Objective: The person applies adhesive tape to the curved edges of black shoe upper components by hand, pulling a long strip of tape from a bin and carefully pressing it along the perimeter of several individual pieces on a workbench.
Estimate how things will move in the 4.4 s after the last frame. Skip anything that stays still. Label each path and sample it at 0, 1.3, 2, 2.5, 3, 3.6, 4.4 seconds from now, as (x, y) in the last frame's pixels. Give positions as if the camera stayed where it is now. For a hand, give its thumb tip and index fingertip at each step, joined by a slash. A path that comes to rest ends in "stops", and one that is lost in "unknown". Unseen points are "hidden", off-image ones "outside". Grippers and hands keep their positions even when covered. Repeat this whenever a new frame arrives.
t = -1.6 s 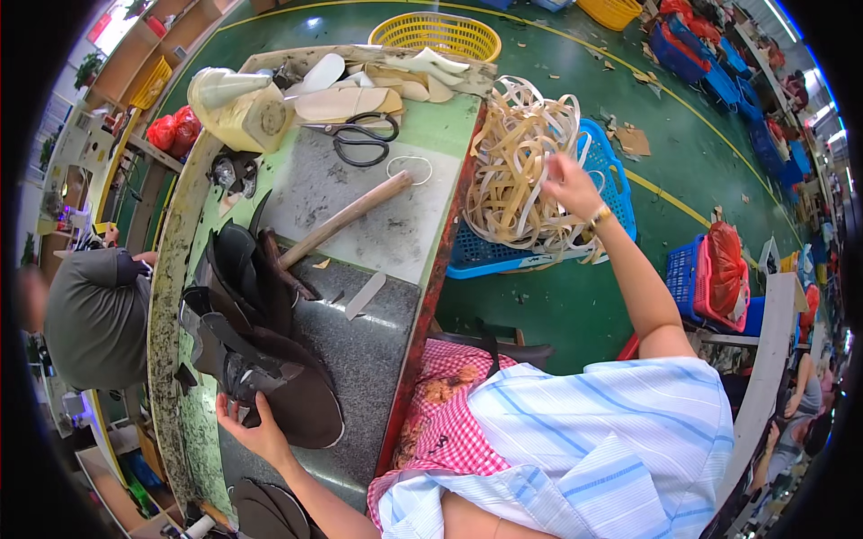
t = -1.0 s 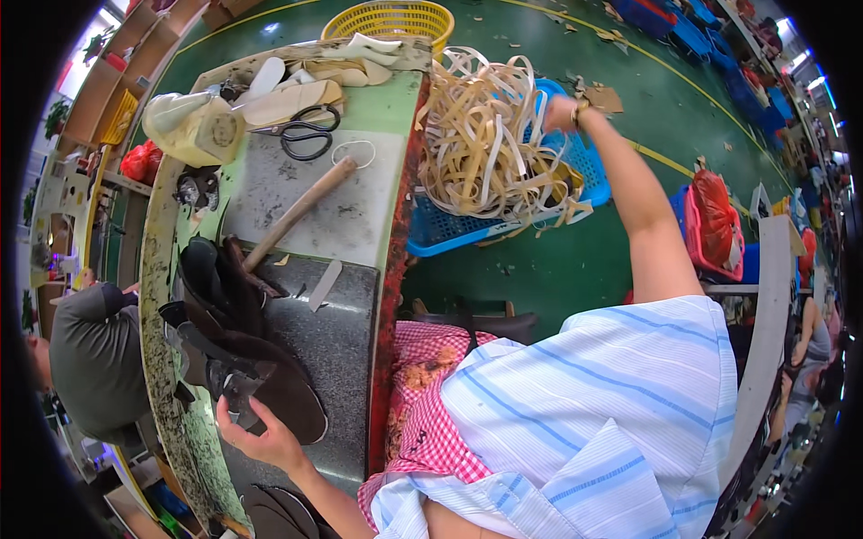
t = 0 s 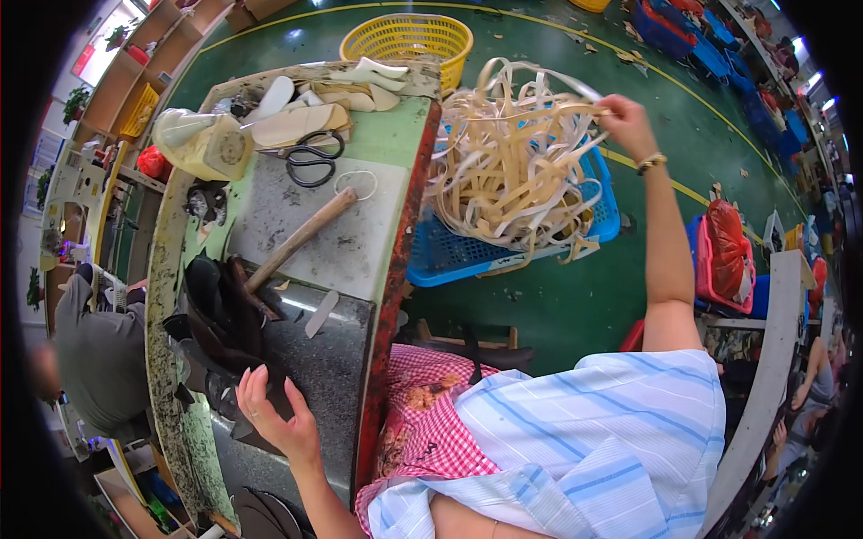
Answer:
white tape strip with tan backing: (573, 108) (325, 372) (330, 455) (299, 472) (247, 426) (240, 485) (269, 509)
white tape strip with tan backing: hidden (381, 339) (419, 343) (546, 249) (614, 233) (226, 139) (225, 224)
left hand: (284, 382)/(263, 367) (312, 395)/(315, 381) outside/(280, 514) (197, 515)/(187, 502) (171, 491)/(167, 481) (174, 484)/(159, 454) (214, 481)/(229, 460)
right hand: (598, 116)/(594, 109) (344, 294)/(349, 267) (449, 261)/(441, 274) (665, 145)/(663, 137) (751, 168)/(749, 168) (227, 129)/(231, 101) (282, 411)/(223, 358)

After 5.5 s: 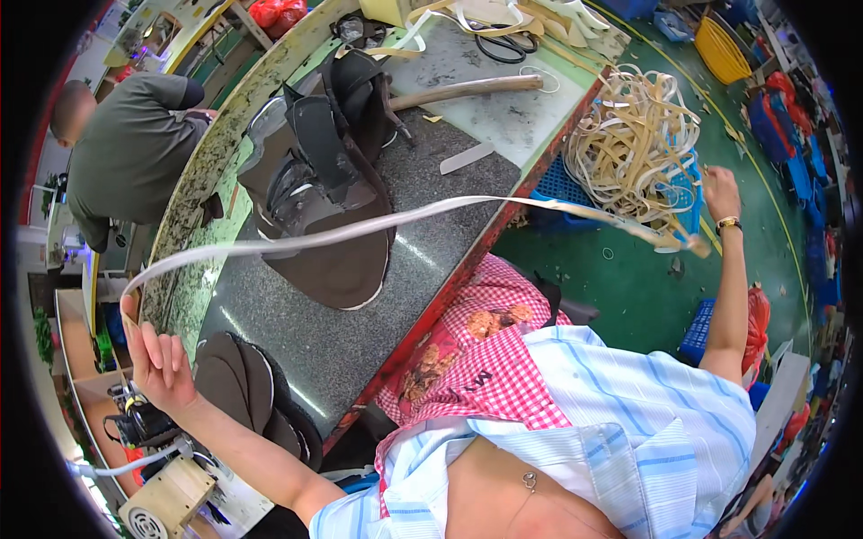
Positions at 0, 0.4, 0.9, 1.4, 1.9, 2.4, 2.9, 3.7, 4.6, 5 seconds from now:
white tape strip with tan backing: (391, 221) (328, 250) (419, 271) (510, 233) (490, 281) (441, 284) (472, 225) (464, 192) (402, 259) (385, 260)
dark shoe upper piece: (324, 222) (324, 222) (324, 222) (324, 222) (324, 222) (324, 222) (346, 222) (415, 267) (396, 290) (405, 282)
left hand: (131, 328)/(124, 288) (109, 423)/(88, 378) (284, 468)/(281, 438) (457, 267)/(424, 236) (434, 320)/(404, 301) (402, 326)/(382, 323) (324, 219)/(301, 205) (405, 279)/(387, 264) (373, 279)/(377, 254) (380, 277)/(380, 253)
right hand: (703, 181)/(706, 173) (501, 281)/(489, 247) (557, 204)/(551, 196) (504, 207)/(451, 185) (404, 294)/(430, 311) (486, 227)/(477, 196) (411, 208)/(410, 201) (346, 173)/(362, 166) (398, 263)/(386, 241) (402, 246)/(410, 240)

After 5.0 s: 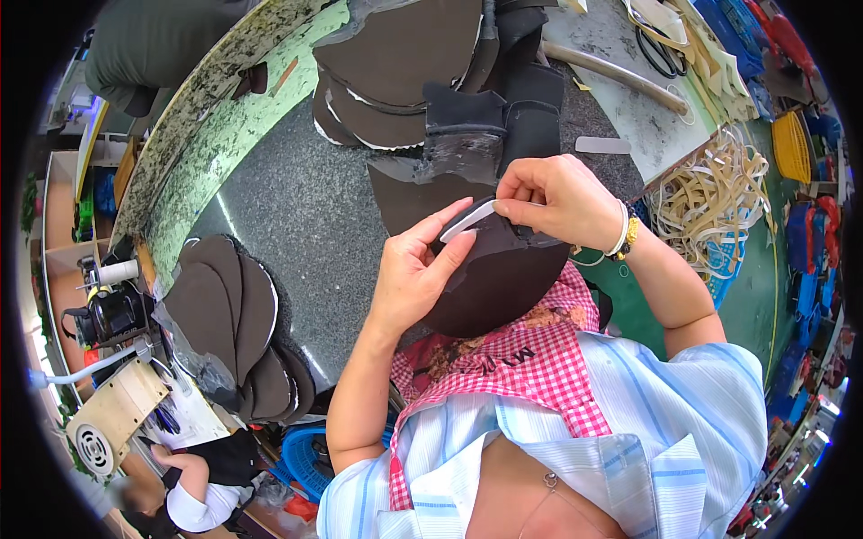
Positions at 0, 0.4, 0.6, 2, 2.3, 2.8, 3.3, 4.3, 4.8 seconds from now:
white tape strip with tan backing: (475, 217) (462, 224) (553, 261) hidden (517, 317) (519, 315) (515, 258) (507, 235) (570, 174)
dark shoe upper piece: (488, 249) (474, 258) (454, 282) (440, 278) (442, 281) (436, 289) (446, 285) (270, 214) (270, 214)
dark shoe upper piece: (402, 47) (402, 47) (402, 47) (402, 47) (402, 47) (402, 47) (402, 47) (491, 266) (492, 273)
left hand: (464, 234)/(468, 204) (444, 245)/(450, 210) (411, 315)/(434, 289) (398, 299)/(402, 271) (398, 303)/(405, 271) (399, 300)/(374, 278) (415, 314)/(383, 287) (477, 229)/(464, 205) (455, 248)/(453, 205)
right hand: (506, 211)/(512, 205) (486, 205)/(499, 203) (417, 189)/(434, 175) (459, 271)/(457, 268) (474, 290)/(469, 283) (483, 289)/(482, 281) (503, 284)/(498, 239) (516, 245)/(506, 229) (480, 240)/(469, 228)

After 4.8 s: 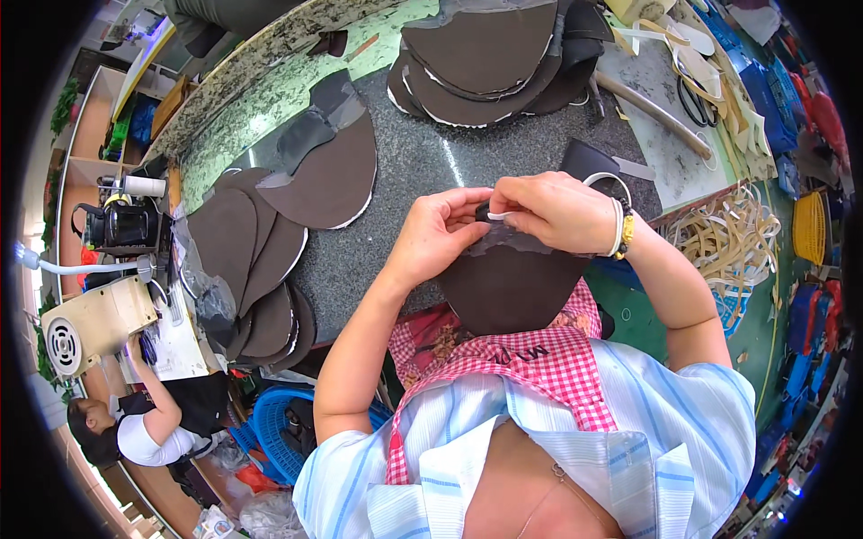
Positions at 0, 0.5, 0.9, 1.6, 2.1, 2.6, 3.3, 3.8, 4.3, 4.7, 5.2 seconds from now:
white tape strip with tan backing: (600, 179) (600, 204) (528, 216) (512, 227) (521, 230) (556, 234) (514, 246) (507, 248) (525, 250) (500, 249) (507, 257)
dark shoe upper piece: (512, 263) (500, 278) (515, 266) (523, 274) (518, 274) (518, 270) (514, 281) (514, 283) (514, 278) (512, 280) (507, 283)
left hand: (486, 227)/(492, 190) (486, 212)/(488, 188) (488, 223)/(490, 200) (518, 231)/(504, 215) (516, 231)/(507, 210) (509, 233)/(502, 214) (503, 253)/(514, 248) (501, 257)/(515, 254) (491, 260)/(511, 255) (495, 259)/(508, 255) (491, 267)/(500, 259)
right hand: (512, 221)/(504, 209) (515, 243)/(504, 197) (549, 220)/(551, 214) (536, 225)/(539, 226) (540, 240)/(547, 229) (601, 229)/(612, 209) (530, 241)/(532, 240) (529, 251)/(534, 239) (530, 236)/(527, 229) (522, 251)/(518, 234) (509, 242)/(509, 228)

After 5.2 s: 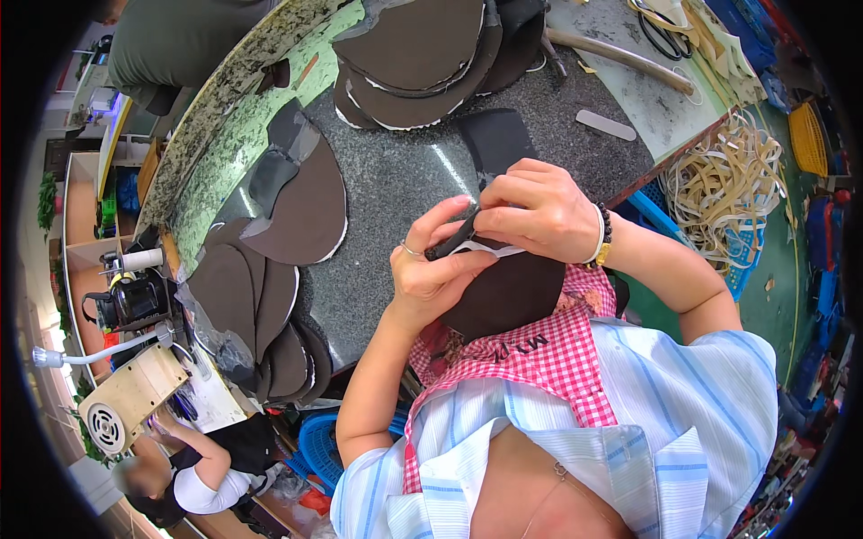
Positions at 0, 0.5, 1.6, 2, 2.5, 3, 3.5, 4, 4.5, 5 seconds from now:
white tape strip with tan backing: (496, 251) (516, 245) (498, 245) (503, 236) (476, 213) (500, 215) (499, 129) (495, 223) (544, 189) (541, 187)
dark shoe upper piece: (504, 276) (505, 271) (508, 272) (499, 273) (500, 262) (505, 264) (527, 246) (530, 267) (533, 247) (513, 245)
left hand: (484, 263)/(491, 255) (480, 257)/(485, 248) (486, 255)/(489, 244) (480, 245)/(485, 235) (472, 227)/(467, 199) (478, 233)/(481, 216) (512, 241)/(501, 202) (510, 243)/(504, 213) (511, 236)/(511, 191) (459, 221)/(477, 184)
right hand: (494, 236)/(490, 222) (528, 218)/(525, 210) (516, 236)/(513, 223) (510, 256)/(508, 220) (505, 204)/(511, 195) (525, 180)/(533, 180) (480, 155)/(491, 130) (494, 212)/(495, 191) (542, 187)/(546, 178) (538, 205)/(523, 163)

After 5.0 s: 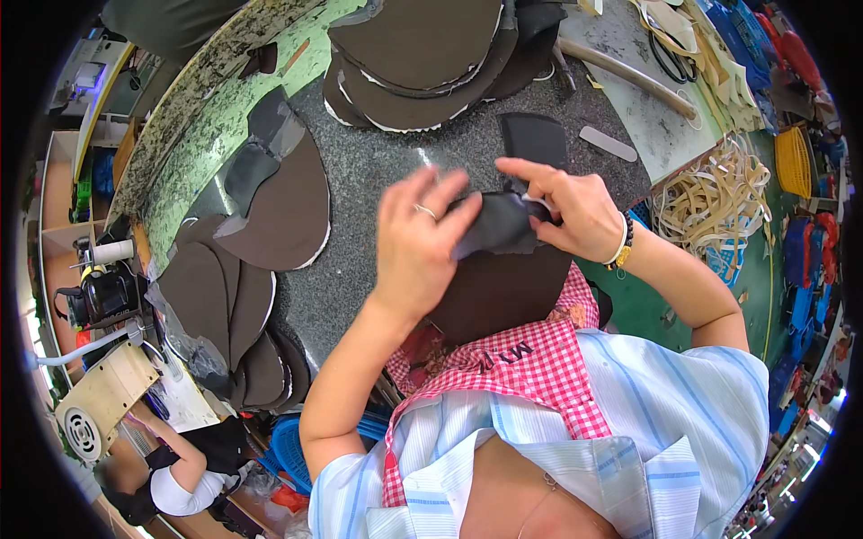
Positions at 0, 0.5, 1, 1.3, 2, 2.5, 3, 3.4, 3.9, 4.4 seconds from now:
white tape strip with tan backing: (539, 202) hidden hidden hidden (560, 267) (655, 294) (475, 230) (490, 226) (508, 221) (502, 223)
dark shoe upper piece: (502, 256) (501, 265) (502, 272) (500, 273) (291, 214) stops
dark shoe upper piece: (418, 38) (418, 38) (418, 38) (418, 38) (426, 23) (522, 188) (504, 281) (497, 300) (514, 279) (518, 283)
left hand: (451, 231)/(475, 195) (455, 253)/(479, 217) (461, 284)/(463, 256) (473, 243)/(457, 214) (404, 3)/outside (472, 141)/(473, 80) (477, 250)/(473, 198) (469, 231)/(465, 188) (480, 237)/(478, 208) (490, 229)/(476, 221)
right hand: (534, 219)/(524, 176) (538, 245)/(541, 231) (559, 254)/(559, 247) (558, 267)/(553, 259) (559, 276)/(555, 265) (685, 317)/(691, 288) (492, 233)/(482, 219) (498, 253)/(481, 216) (541, 228)/(538, 215) (530, 221)/(540, 216)

